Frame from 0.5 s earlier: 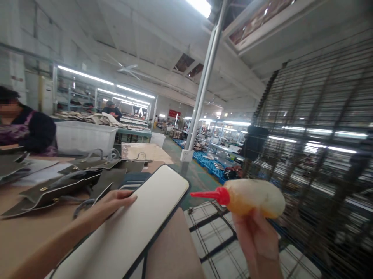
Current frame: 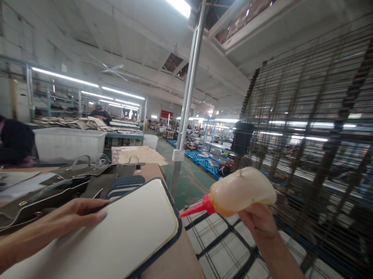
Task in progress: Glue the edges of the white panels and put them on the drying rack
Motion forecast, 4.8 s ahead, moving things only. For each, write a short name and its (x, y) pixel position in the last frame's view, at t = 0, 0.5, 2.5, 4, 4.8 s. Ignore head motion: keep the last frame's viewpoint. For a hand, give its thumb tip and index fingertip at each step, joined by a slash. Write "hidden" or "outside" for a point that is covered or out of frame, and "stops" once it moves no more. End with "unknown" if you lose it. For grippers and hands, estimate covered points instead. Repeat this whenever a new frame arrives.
glue squeeze bottle with red nozzle: (238, 192) (233, 197) (233, 207) (187, 228) (169, 237)
white panel with dark trim: (111, 240) (114, 242) (115, 235) (140, 236) (140, 230)
left hand: (109, 215)/(124, 207) (112, 215)/(125, 205) (117, 214)/(124, 210) (144, 204)/(144, 202) (144, 204)/(141, 204)
right hand: (238, 198)/(241, 172) (234, 206)/(237, 180) (233, 214)/(236, 193) (191, 236)/(199, 211) (176, 238)/(184, 214)

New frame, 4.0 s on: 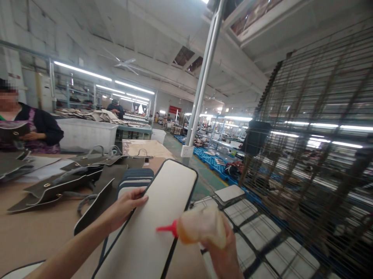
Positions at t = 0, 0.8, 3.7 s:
glue squeeze bottle with red nozzle: (198, 226) (180, 234) (213, 211)
white panel with dark trim: (150, 229) (151, 222) (160, 211)
left hand: (155, 198)/(155, 196) (155, 197)/(151, 197) (138, 210)/(139, 206)
right hand: (203, 235)/(211, 211) (187, 236)/(194, 211) (217, 220)/(220, 212)

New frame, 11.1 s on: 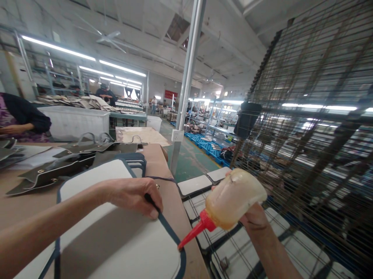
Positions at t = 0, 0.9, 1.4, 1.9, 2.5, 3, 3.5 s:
glue squeeze bottle with red nozzle: (232, 200) (229, 198) (223, 201) (225, 205) (227, 210) (228, 208) (216, 198)
white panel with dark trim: (117, 244) (90, 238) (92, 236) (93, 236) (95, 235) (100, 229) (119, 221)
left hand: (160, 221)/(150, 229) (145, 197)/(131, 205) (143, 193)/(134, 204) (145, 189)/(138, 199) (142, 188)/(134, 197) (136, 183)/(135, 189) (134, 183)/(132, 191)
right hand: (234, 202)/(232, 180) (228, 205)/(232, 180) (222, 206)/(223, 187) (223, 212)/(226, 194) (224, 213)/(224, 195) (224, 213)/(236, 192) (215, 204)/(228, 187)

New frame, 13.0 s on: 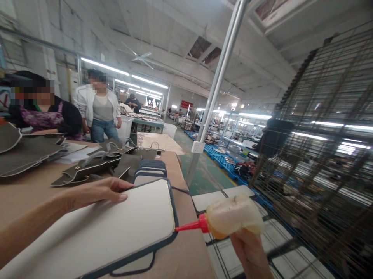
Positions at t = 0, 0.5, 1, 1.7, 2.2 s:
glue squeeze bottle with red nozzle: (231, 217) (230, 214) (228, 212) (220, 214) (213, 217)
white panel with dark trim: (105, 232) (114, 231) (122, 229) (131, 227) (129, 226)
left hand: (129, 199)/(143, 199) (130, 200)/(145, 193) (133, 202)/(145, 196) (137, 199)/(147, 195) (139, 195)/(146, 194)
right hand: (234, 223)/(236, 198) (232, 220)/(238, 201) (231, 217)/(238, 201) (222, 220)/(236, 201) (215, 224)/(224, 203)

